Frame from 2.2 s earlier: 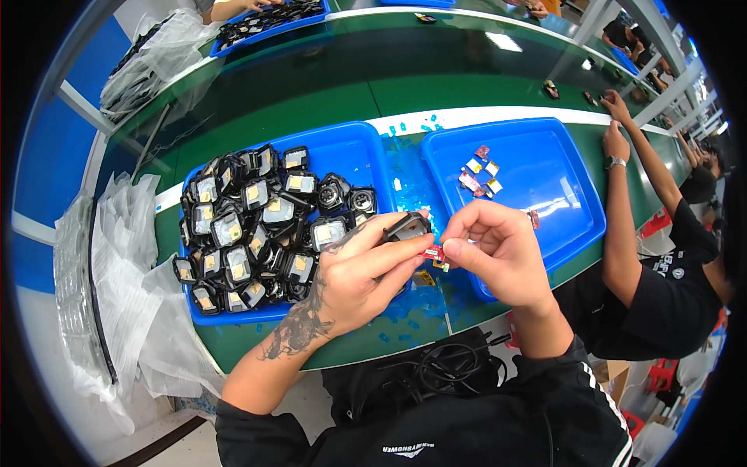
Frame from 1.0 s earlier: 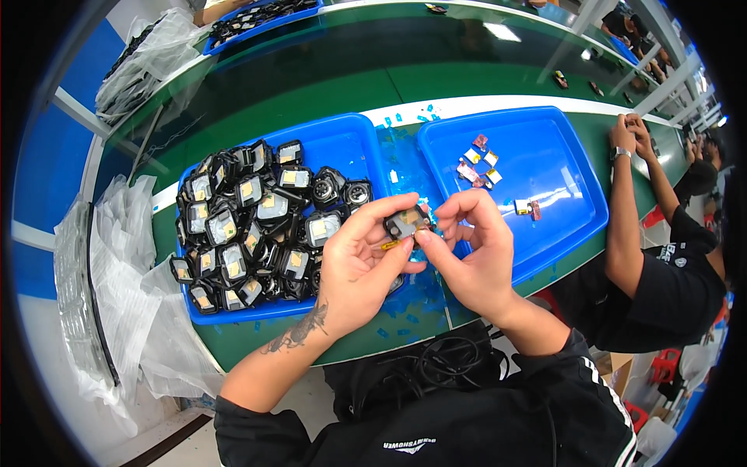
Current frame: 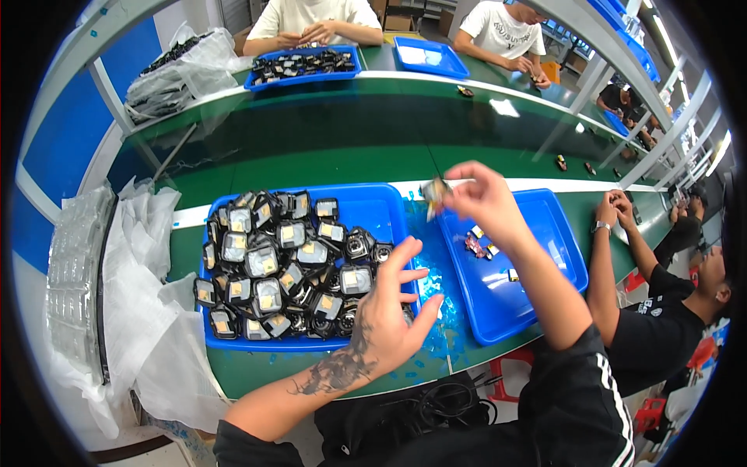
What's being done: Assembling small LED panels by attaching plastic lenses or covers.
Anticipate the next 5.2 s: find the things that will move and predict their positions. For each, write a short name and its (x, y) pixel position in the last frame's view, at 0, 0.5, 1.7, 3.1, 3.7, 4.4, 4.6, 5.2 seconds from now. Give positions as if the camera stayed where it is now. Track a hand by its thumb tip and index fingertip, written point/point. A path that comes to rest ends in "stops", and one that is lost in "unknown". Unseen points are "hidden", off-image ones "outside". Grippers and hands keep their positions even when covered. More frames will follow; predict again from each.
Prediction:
black plastic housing: (437, 191) hidden (507, 162) stops
red circuit board with battery: (437, 202) hidden (505, 160) stops
black plastic housing: hidden hidden (416, 290) (424, 285) (421, 287) (415, 274) (409, 274) (411, 267)
red circuit board with battery: (514, 274) (514, 274) (527, 274) (457, 280) (468, 309) (450, 295) (446, 289) (465, 279)
left hand: (432, 301)/(405, 239) (462, 330)/(492, 327) (425, 289)/(421, 272) (444, 297)/(437, 317) (449, 315)/(452, 291) (446, 298)/(445, 290) (440, 298)/(438, 292) (410, 266)/(405, 229)
right hand: (443, 202)/(446, 178) (423, 153)/(425, 143) (527, 279)/(528, 269) (464, 283)/(479, 275) (468, 300)/(475, 293) (459, 291)/(469, 286) (461, 281)/(462, 274) (472, 284)/(475, 274)

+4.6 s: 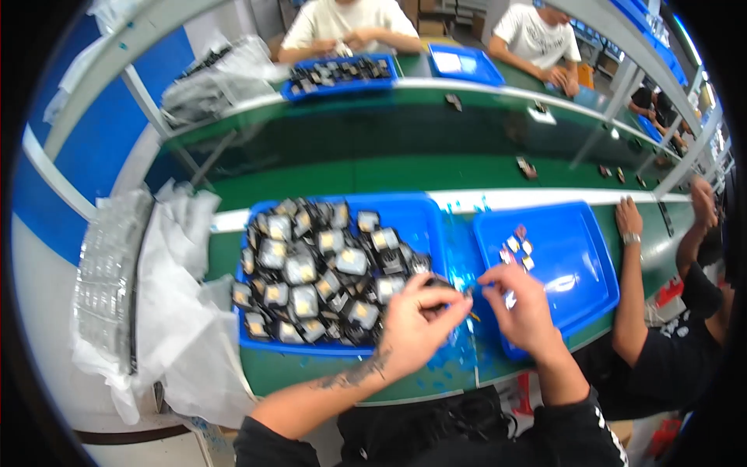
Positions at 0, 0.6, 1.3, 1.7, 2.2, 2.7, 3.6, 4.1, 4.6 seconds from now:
black plastic housing: (437, 288) (439, 283) (467, 282) (471, 287) (466, 283) (461, 295) (468, 298) (461, 240) (460, 170)
red circuit board with battery: (472, 306) (485, 294) (470, 302) (474, 313) (470, 304) (481, 320) (474, 295) (464, 234) (457, 166)
left hand: (466, 313)/(464, 307) (437, 282)/(433, 244) (460, 303)/(468, 272) (459, 311)/(466, 274) (452, 296)/(455, 254) (463, 316)/(478, 299) (466, 312)/(467, 266) (459, 308)/(425, 243) (472, 334)/(494, 320)
right hand: (488, 295)/(489, 289) (498, 300)/(501, 290) (476, 297)/(477, 286) (478, 301)/(487, 298) (480, 319)/(483, 294) (495, 313)/(490, 305) (476, 306)/(488, 289) (470, 248)/(469, 202) (462, 157)/(463, 142)

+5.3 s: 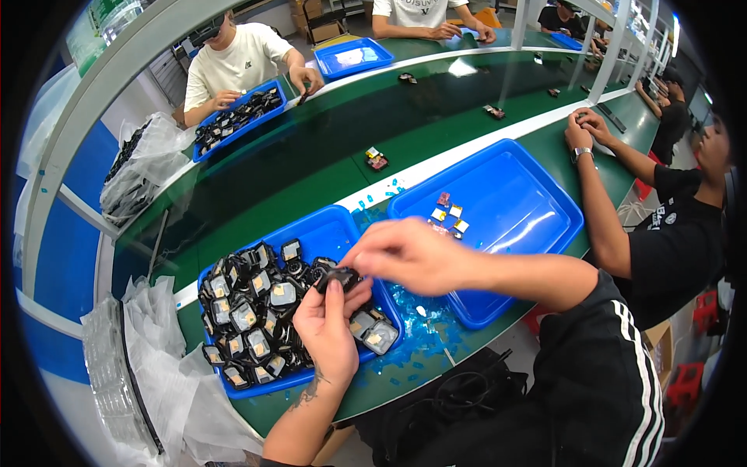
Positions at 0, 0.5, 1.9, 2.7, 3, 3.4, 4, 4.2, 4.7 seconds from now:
black plastic housing: (340, 280) (352, 277) (380, 303) (359, 282) (368, 283) (367, 286) (398, 279) (396, 279) (400, 284)
red circuit board with battery: hidden (446, 228) (408, 291) (393, 308) (396, 307) (400, 306) (406, 304) (409, 306) (410, 311)
left hand: (333, 282)/(345, 270) (353, 282)/(343, 248) (408, 302)/(407, 294) (360, 295)/(346, 259) (367, 290)/(364, 267) (366, 294)/(370, 276) (395, 301)/(395, 264) (397, 300)/(396, 265) (396, 305)/(393, 270)
right hand: (361, 263)/(353, 261) (466, 230)/(461, 225) (407, 284)/(413, 276) (394, 286)/(394, 277) (397, 306)/(393, 302) (383, 297)/(384, 291) (411, 294)/(409, 287) (407, 289)/(404, 286) (407, 287)/(422, 281)

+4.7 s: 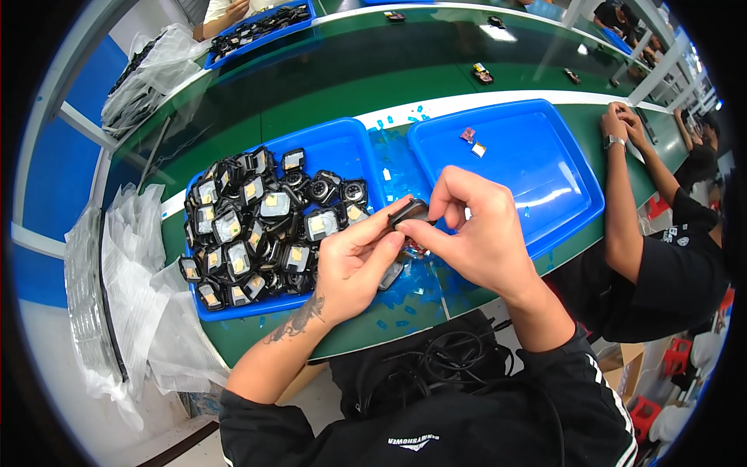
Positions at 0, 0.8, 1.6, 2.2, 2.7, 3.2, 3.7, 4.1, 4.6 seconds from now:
black plastic housing: (409, 214) (396, 205) (404, 221) (402, 220) (405, 222) (408, 222) (391, 214) (400, 73) (432, 76)
red circuit board with battery: (414, 246) (412, 241) (426, 231) (423, 225) (426, 227) (420, 219) (401, 213) (397, 68) (431, 72)
left hand: (400, 237)/(403, 198) (398, 239)/(408, 209) (416, 246)/(416, 242) (414, 244)/(417, 241) (419, 246)/(419, 242) (411, 243)/(417, 202) (400, 234)/(381, 183) (414, 247)/(407, 208) (430, 269)/(450, 249)
right hand: (417, 217)/(434, 213) (432, 244)/(426, 231) (446, 238)/(447, 232) (438, 238)/(445, 208) (442, 246)/(442, 202) (426, 236)/(439, 197) (411, 227)/(419, 177) (402, 85)/(416, 66) (344, 140)/(347, 126)

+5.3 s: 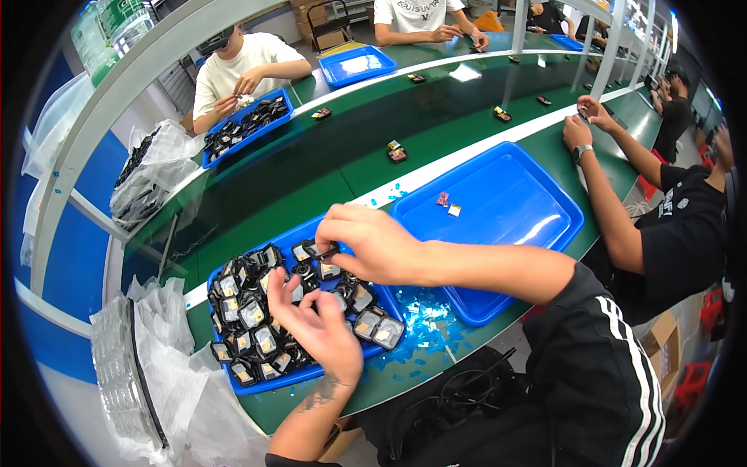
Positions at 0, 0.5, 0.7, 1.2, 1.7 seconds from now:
black plastic housing: (323, 249) (352, 282) (359, 288) (366, 291) (375, 294)
red circuit board with battery: (445, 201) (442, 199) (444, 201) (461, 193) (467, 188)
left hand: (323, 292)/(280, 269) (350, 278)/(361, 266) (361, 282)/(358, 259) (375, 290)/(367, 264) (384, 293)/(375, 264)
right hand: (335, 262)/(328, 250) (445, 199)/(447, 188) (443, 202)/(450, 194) (455, 199)/(459, 189) (467, 187)/(471, 181)

